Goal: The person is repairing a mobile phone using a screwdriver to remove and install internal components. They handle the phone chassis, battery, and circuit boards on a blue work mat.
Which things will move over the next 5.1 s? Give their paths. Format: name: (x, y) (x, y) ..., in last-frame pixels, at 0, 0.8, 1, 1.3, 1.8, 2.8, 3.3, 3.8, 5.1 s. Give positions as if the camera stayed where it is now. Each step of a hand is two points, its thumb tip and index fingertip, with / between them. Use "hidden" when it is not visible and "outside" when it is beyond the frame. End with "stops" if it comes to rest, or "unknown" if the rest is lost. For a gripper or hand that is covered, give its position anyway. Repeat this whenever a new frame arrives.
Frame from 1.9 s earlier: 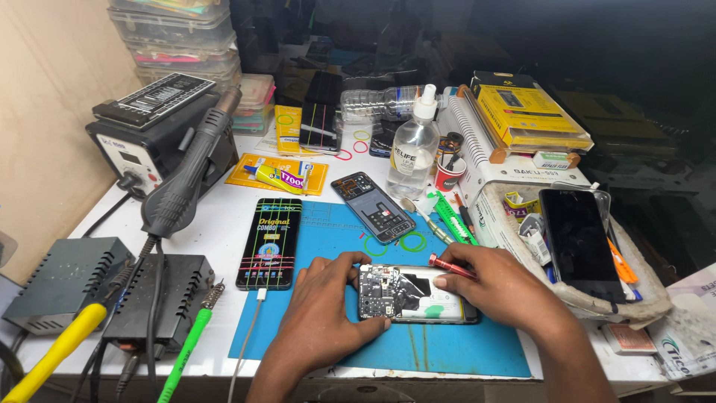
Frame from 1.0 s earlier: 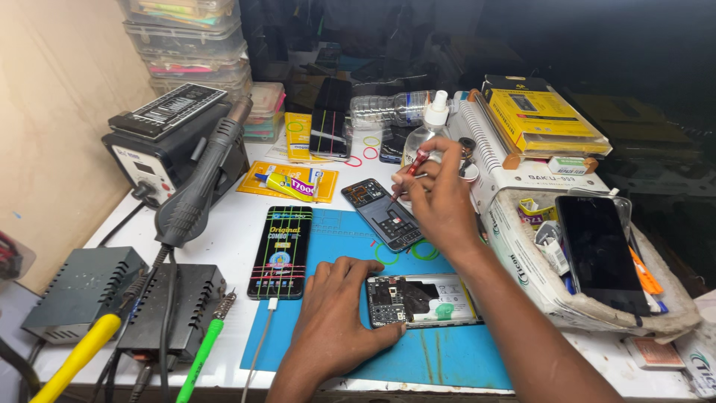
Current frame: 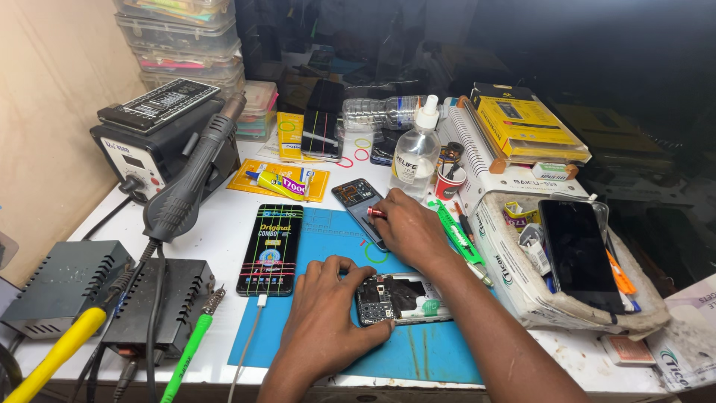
red precision screwdriver: (377, 213) (494, 297) (489, 294) (480, 291) (471, 285) (490, 255) (483, 257) (472, 256) (464, 252)
right hand: (375, 220)/(379, 211) (470, 295)/(476, 294) (470, 289)/(476, 291) (461, 287)/(465, 280) (453, 284)/(459, 277) (485, 256)/(522, 242) (482, 255)/(512, 242) (476, 254)/(498, 239) (464, 250)/(488, 231)

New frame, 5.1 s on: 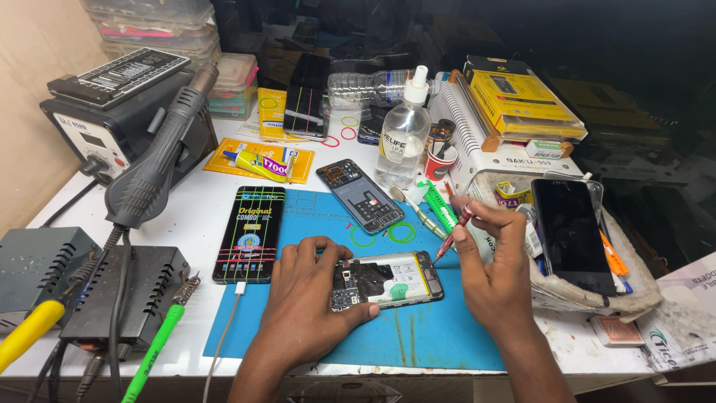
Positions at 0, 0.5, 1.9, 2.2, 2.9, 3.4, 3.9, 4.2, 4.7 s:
red precision screwdriver: (453, 234) (479, 234) (344, 136) (355, 132) (410, 240) (409, 247) (409, 249) (401, 244) (359, 236)
opened phone chassis with battery: (386, 281) (383, 284) (371, 280) (376, 280) (378, 285) (371, 282) (372, 280) (371, 283) (362, 286)
left hand: (378, 315)/(347, 251) (342, 269)/(275, 202) (382, 304)/(335, 233) (383, 304)/(334, 231) (365, 313)/(325, 232) (352, 314)/(321, 249) (353, 314)/(317, 259) (350, 314)/(316, 255) (351, 311)/(305, 246)
right hand: (453, 233)/(478, 212) (474, 232)/(515, 212) (340, 134)/(355, 116) (349, 131)/(368, 111) (411, 240)/(449, 224) (411, 249)/(451, 233) (411, 250)/(450, 236) (404, 246)/(443, 228) (361, 236)/(391, 219)

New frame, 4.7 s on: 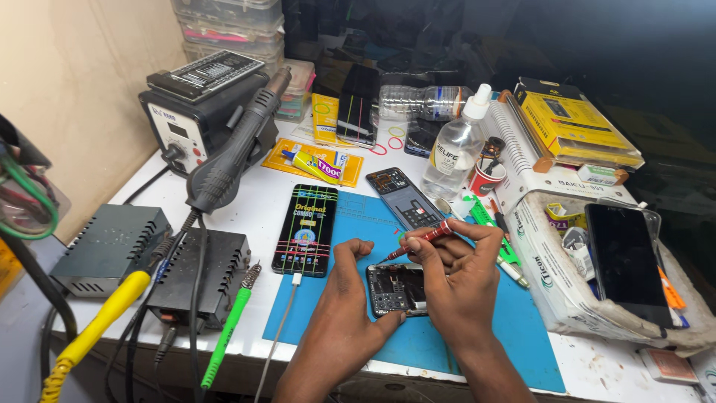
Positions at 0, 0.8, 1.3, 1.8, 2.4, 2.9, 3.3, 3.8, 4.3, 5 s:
red precision screwdriver: (416, 242) (410, 242) (409, 242) (411, 242) (406, 243) (389, 237) (386, 231) (389, 235) stops
opened phone chassis with battery: (418, 290) (417, 290) (415, 290) (416, 291) (416, 290) (415, 289) (423, 288) (425, 291) (431, 293) (433, 295)
right hand: (418, 242)/(450, 228) (414, 240)/(441, 227) (411, 240)/(438, 225) (412, 243)/(440, 228) (411, 242)/(437, 226) (396, 235)/(411, 212) (384, 225)/(398, 203) (392, 224)/(410, 200) (385, 235)/(404, 210) (384, 245)/(398, 219)

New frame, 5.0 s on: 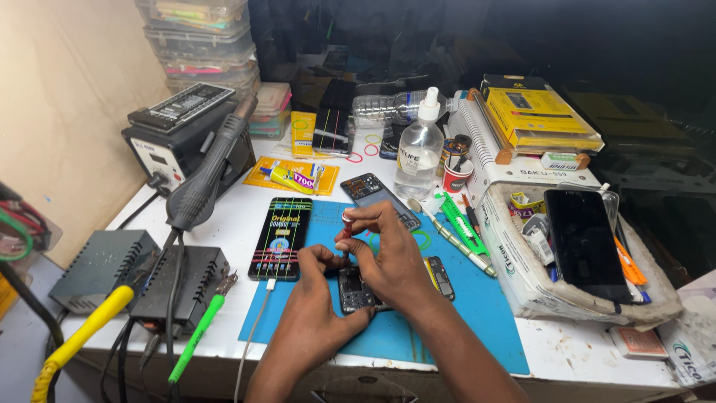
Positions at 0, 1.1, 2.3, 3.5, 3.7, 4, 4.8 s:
red precision screwdriver: (347, 235) (402, 160) (389, 179) (406, 170) (406, 179) (395, 187) (386, 194)
blue phone back cover: (375, 197) (375, 197) (372, 200) (370, 227) stops
left hand: (370, 308)/(329, 257) (367, 308)/(329, 238) (366, 307)/(332, 238) (367, 298)/(323, 234) (361, 288)/(315, 232) stops
right hand: (345, 242)/(354, 216) (399, 165)/(419, 145) (367, 236)/(404, 189) (400, 199)/(408, 190) (398, 225)/(413, 202) (394, 226)/(401, 206) (386, 235)/(396, 216)

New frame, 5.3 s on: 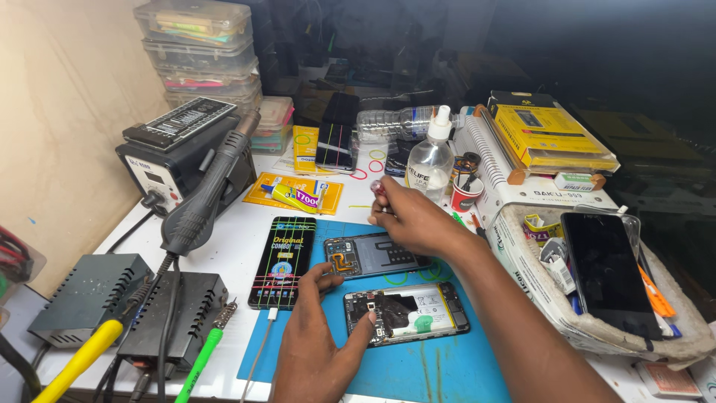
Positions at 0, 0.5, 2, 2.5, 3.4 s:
red precision screwdriver: (378, 190) (347, 193) (374, 215) stops
opened phone chassis with battery: (406, 313) (402, 317) (403, 320) (404, 319) (406, 329)
blue phone back cover: (377, 254) (373, 255) (380, 247) (392, 234) (405, 302)
left hand: (370, 318)/(324, 262) (367, 314)/(323, 261) (348, 306)/(321, 267) (344, 302)/(321, 275) (374, 316)/(357, 292)
right hand: (374, 217)/(380, 203) (346, 230)/(360, 211) (402, 243)/(390, 231) (422, 239)/(409, 227) (431, 319)/(412, 296)

